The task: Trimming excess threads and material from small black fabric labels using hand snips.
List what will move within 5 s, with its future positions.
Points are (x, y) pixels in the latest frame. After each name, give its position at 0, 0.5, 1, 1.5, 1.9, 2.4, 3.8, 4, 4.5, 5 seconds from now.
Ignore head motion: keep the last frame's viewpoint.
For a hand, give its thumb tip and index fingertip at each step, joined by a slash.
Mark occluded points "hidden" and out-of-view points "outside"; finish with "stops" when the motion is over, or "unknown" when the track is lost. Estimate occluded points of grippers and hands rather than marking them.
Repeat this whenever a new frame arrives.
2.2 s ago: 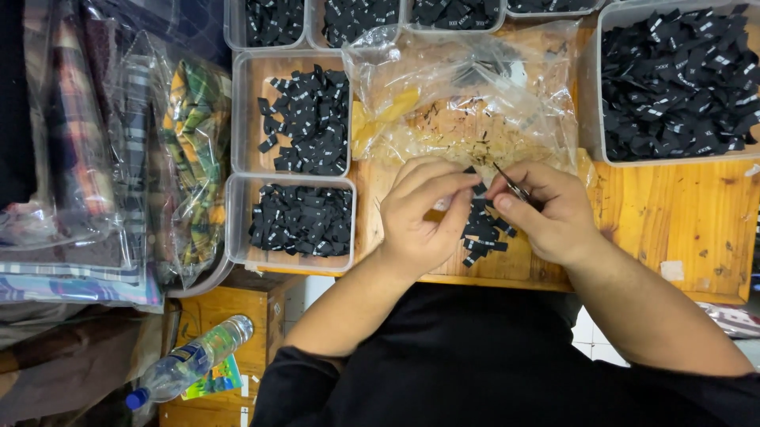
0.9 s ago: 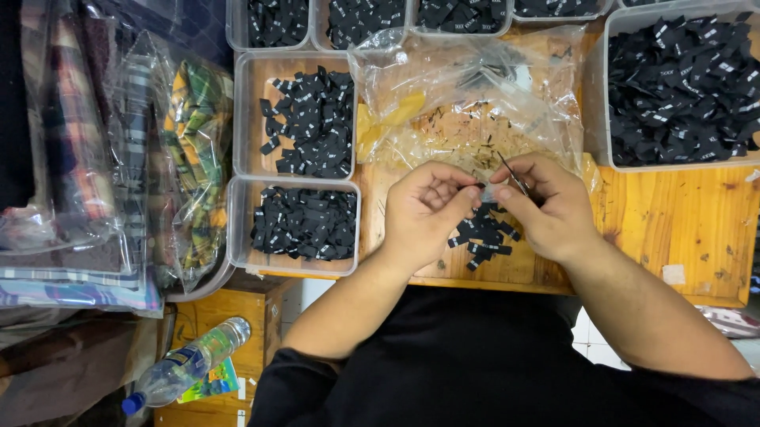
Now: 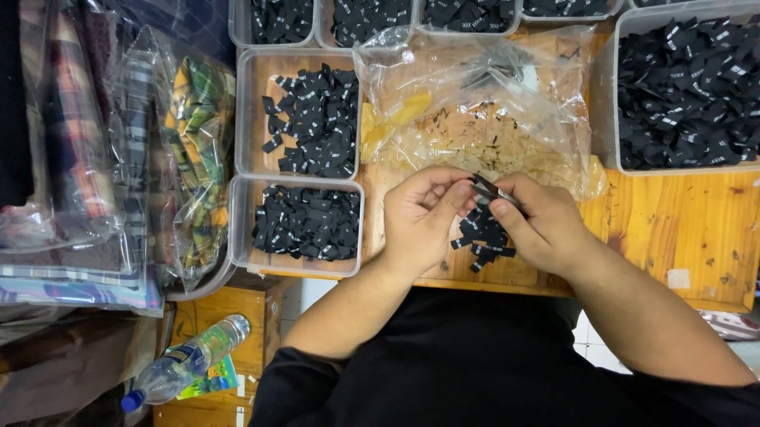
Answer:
metal thread snips: (499, 193) (498, 198) (499, 197) (501, 199) (497, 200) (500, 200) (517, 193) (514, 192) (538, 184) (531, 191)
small black fabric label: (473, 180) (474, 186) (474, 188) (476, 189) (475, 190) (476, 191) (471, 180) (471, 179) (489, 176) (488, 191)
left hand: (465, 182)/(468, 172) (466, 188)/(470, 179) (471, 190)/(475, 181) (472, 192)/(473, 184) (470, 190)/(472, 184) (470, 191)/(473, 187) (466, 188)/(470, 164) (471, 186)/(478, 165) (467, 198)/(484, 162) (486, 196)/(498, 165)
right hand: (499, 195)/(488, 197) (500, 198)/(488, 203) (499, 195)/(487, 202) (499, 199)/(494, 209) (499, 196)/(493, 209) (498, 197)/(491, 206) (512, 197)/(511, 181) (509, 195)/(512, 181) (508, 191)/(505, 176) (500, 194)/(500, 190)

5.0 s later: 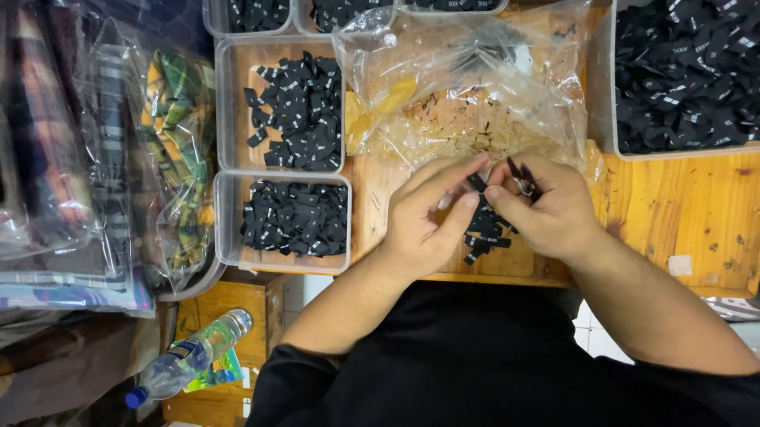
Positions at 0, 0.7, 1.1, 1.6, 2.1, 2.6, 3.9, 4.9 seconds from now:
metal thread snips: (522, 180) (526, 177) (522, 182) (505, 168) (492, 184) stops
small black fabric label: (476, 183) (479, 187) (480, 186) (469, 174) (456, 172) (459, 176) (460, 180) (460, 184)
left hand: (472, 189)/(483, 156) (470, 188)/(471, 178) (473, 188)/(470, 176) (462, 179)/(464, 167) (450, 176)/(455, 170) (453, 180)/(457, 171) (454, 184)/(457, 173) (459, 187)/(463, 179)
right hand: (490, 184)/(490, 181) (493, 181)/(490, 179) (489, 186)/(489, 182) (515, 174)/(492, 165) (492, 184)/(491, 173) (490, 190)/(493, 177) (485, 192)/(491, 179) (484, 193)/(490, 181)

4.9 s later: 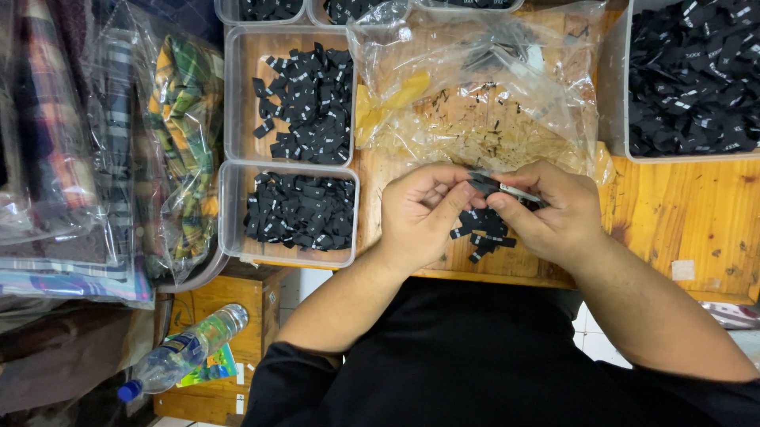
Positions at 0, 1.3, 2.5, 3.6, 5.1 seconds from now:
metal thread snips: (505, 189) (505, 180) (535, 166) (530, 176) (526, 176)
small black fabric label: hidden hidden hidden (461, 232) (496, 180)
left hand: (472, 184)/(476, 176) (467, 174)/(471, 168) (286, 165)/(297, 149) (460, 242)/(458, 229) (492, 180)/(488, 160)
right hand: (494, 191)/(501, 180) (501, 178)/(504, 171) (536, 170)/(542, 159) (526, 187)/(531, 161) (507, 173)/(506, 165)

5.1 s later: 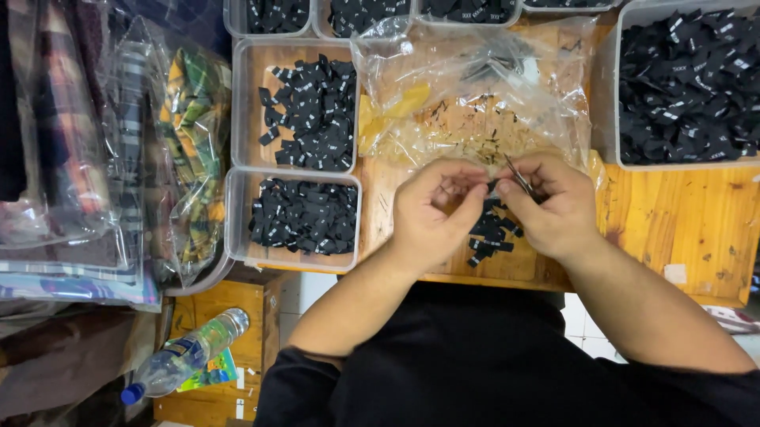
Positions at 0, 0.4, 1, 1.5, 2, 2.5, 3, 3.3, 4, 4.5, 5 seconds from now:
metal thread snips: (521, 180) (525, 185) (500, 192) (503, 194) (503, 197) (506, 194) (513, 184) (519, 191) (514, 191) (528, 187) (522, 190)
small black fabric label: (492, 184) (495, 187) (466, 180) (467, 183) (464, 182) (466, 182) (466, 171) (484, 186) (483, 182) (484, 184) (491, 190)
left hand: (488, 184)/(484, 165) (486, 185)/(490, 176) (467, 183)/(469, 174) (469, 187)/(470, 180) (468, 185)/(468, 179) (467, 185)/(467, 178) (448, 178)/(467, 164) (488, 199)/(491, 173) (478, 185)/(481, 175) (477, 187)/(479, 181) (487, 193)/(488, 186)
right hand: (503, 178)/(502, 169) (503, 182)/(502, 173) (493, 200)/(494, 180) (499, 198)/(504, 183) (497, 200)/(505, 187) (502, 194)/(510, 185) (511, 185)/(515, 169) (506, 194)/(500, 161) (494, 190)/(493, 182) (499, 185)/(499, 174) (501, 188)/(500, 181)

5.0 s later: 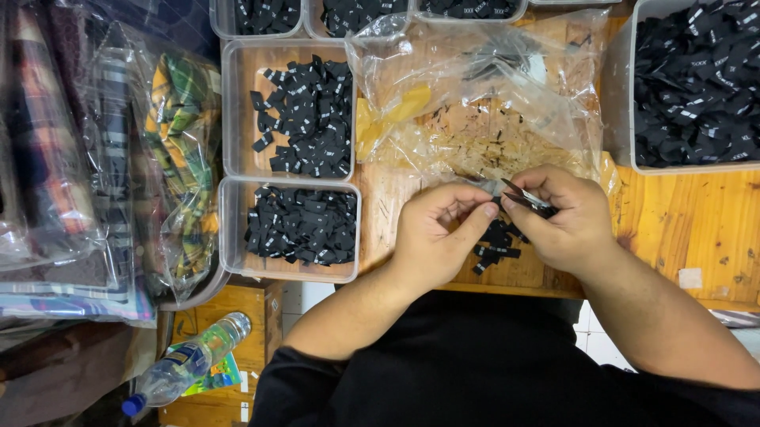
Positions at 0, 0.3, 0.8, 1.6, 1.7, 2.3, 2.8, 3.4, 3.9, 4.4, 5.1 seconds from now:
metal thread snips: (530, 199) (528, 199) (520, 198) (510, 198) (511, 199) (512, 203) (512, 203) (513, 205) (516, 204) stops
left hand: (492, 204)/(493, 196) (492, 203)/(493, 192) (478, 196)/(482, 186) (478, 197)/(481, 190) (478, 198)/(482, 191) stops

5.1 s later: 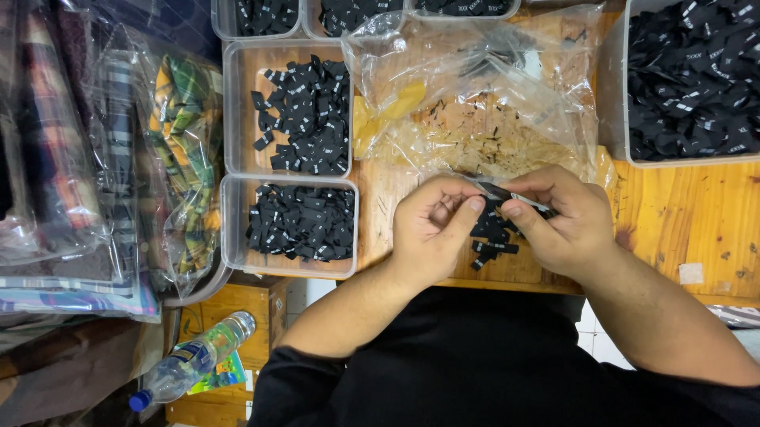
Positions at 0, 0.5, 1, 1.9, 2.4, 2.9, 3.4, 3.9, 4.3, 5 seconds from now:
small black fabric label: (483, 196) (484, 196) (486, 194) (471, 180) (469, 182) (470, 186) (472, 190) (472, 190) (476, 200) (474, 196)
left hand: (479, 195)/(482, 188) (478, 195)/(481, 188) (483, 195)/(487, 188) (466, 184)/(470, 172) (464, 185)/(468, 178) (465, 190)/(468, 182) (467, 192)/(469, 183) (466, 192)/(469, 185) (471, 199)/(475, 190) (472, 200)/(476, 195)
right hand: (509, 196)/(507, 183) (505, 202)/(508, 182) (508, 199)/(507, 184) (510, 185)/(506, 171) (497, 191)/(495, 178) (494, 195)/(491, 182) (496, 198)/(495, 186) stops

